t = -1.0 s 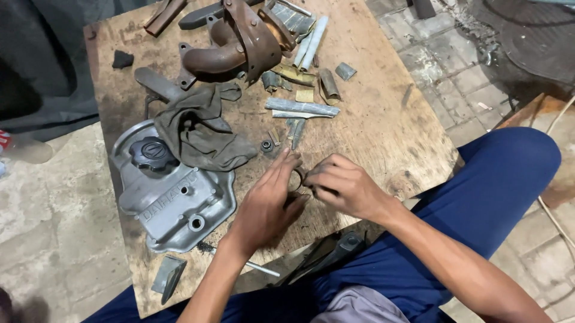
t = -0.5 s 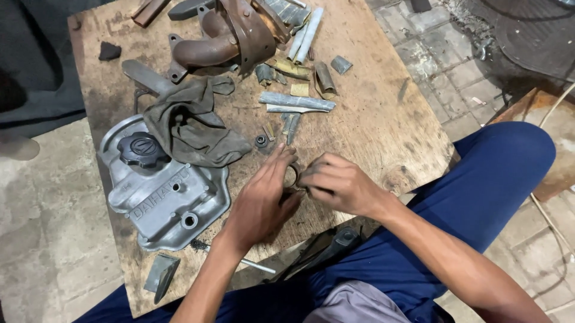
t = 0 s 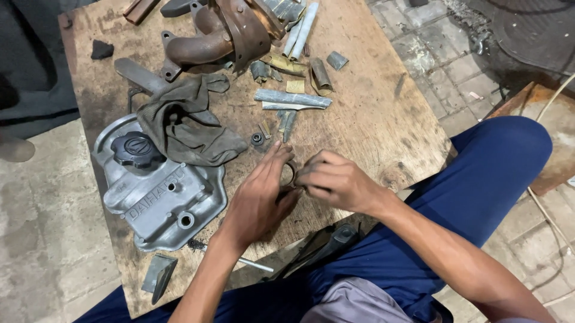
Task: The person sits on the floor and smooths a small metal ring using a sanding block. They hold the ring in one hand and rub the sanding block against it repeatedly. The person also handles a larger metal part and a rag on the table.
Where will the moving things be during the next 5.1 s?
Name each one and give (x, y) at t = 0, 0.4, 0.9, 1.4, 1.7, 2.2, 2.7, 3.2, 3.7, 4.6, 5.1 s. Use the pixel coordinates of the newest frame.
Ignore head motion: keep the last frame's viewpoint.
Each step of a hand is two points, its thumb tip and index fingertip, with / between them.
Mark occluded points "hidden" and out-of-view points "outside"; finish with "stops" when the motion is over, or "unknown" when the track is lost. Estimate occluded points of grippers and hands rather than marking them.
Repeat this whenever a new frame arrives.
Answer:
small dark sanding block: (299, 182) (300, 181) (317, 168) (307, 180) (307, 178) (311, 174) (301, 178) (301, 174) (298, 177) (308, 174) (302, 180)
right hand: (303, 184)/(299, 182) (302, 181)/(298, 179) (310, 165)/(305, 163) (302, 180)/(299, 177) (303, 179)/(299, 176) (307, 173)/(301, 172) (304, 176)/(298, 178) (305, 174)/(301, 174) (305, 178)/(299, 175) (310, 173)/(305, 167) (304, 181)/(297, 175)

